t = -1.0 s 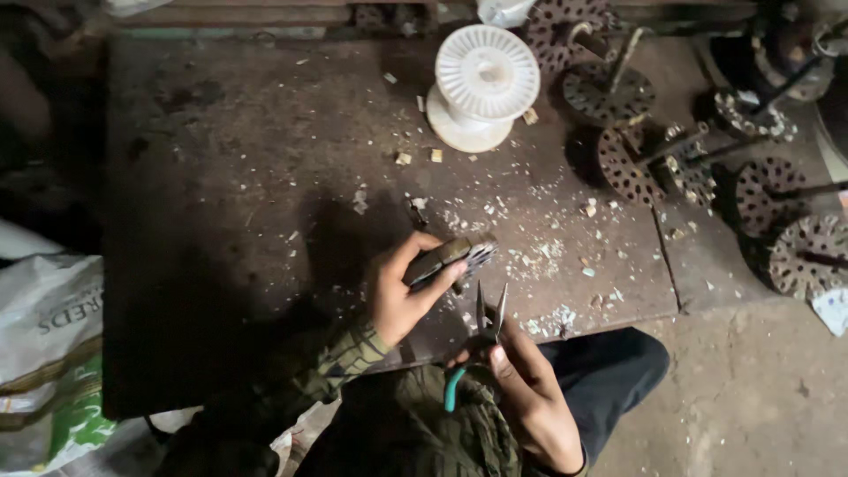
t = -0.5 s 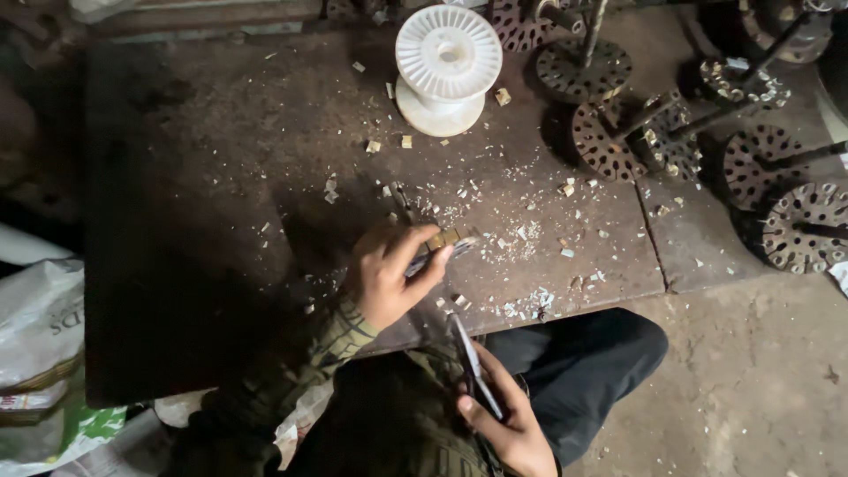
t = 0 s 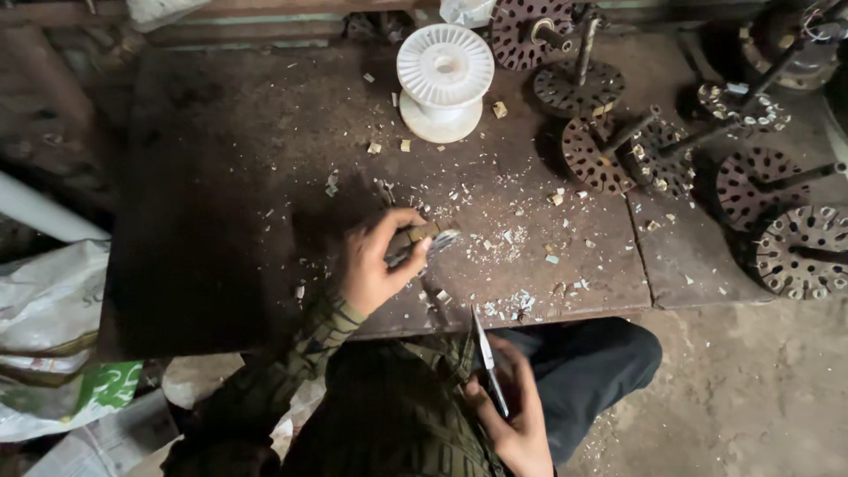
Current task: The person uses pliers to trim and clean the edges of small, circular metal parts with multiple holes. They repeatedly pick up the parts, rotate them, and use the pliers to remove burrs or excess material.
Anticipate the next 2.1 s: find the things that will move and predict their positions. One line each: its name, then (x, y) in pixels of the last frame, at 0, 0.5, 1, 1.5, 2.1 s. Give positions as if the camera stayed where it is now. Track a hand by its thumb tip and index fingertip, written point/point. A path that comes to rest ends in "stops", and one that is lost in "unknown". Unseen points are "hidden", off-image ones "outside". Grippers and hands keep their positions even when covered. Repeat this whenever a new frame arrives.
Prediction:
needle-nose pliers with teal handle: (486, 359) (468, 356) (477, 321) (470, 282) (469, 273)
perforated metal disc with rod: (424, 240) (452, 263) (442, 218) (452, 202) (450, 204)
left hand: (428, 241)/(419, 221) (458, 288)/(459, 266) (452, 226)/(448, 205) (454, 213)/(463, 183) (454, 214)/(461, 184)
right hand: (476, 393)/(492, 347) (484, 399)/(481, 385) (482, 366)/(474, 348) (476, 305)/(469, 300) (471, 307)/(465, 297)

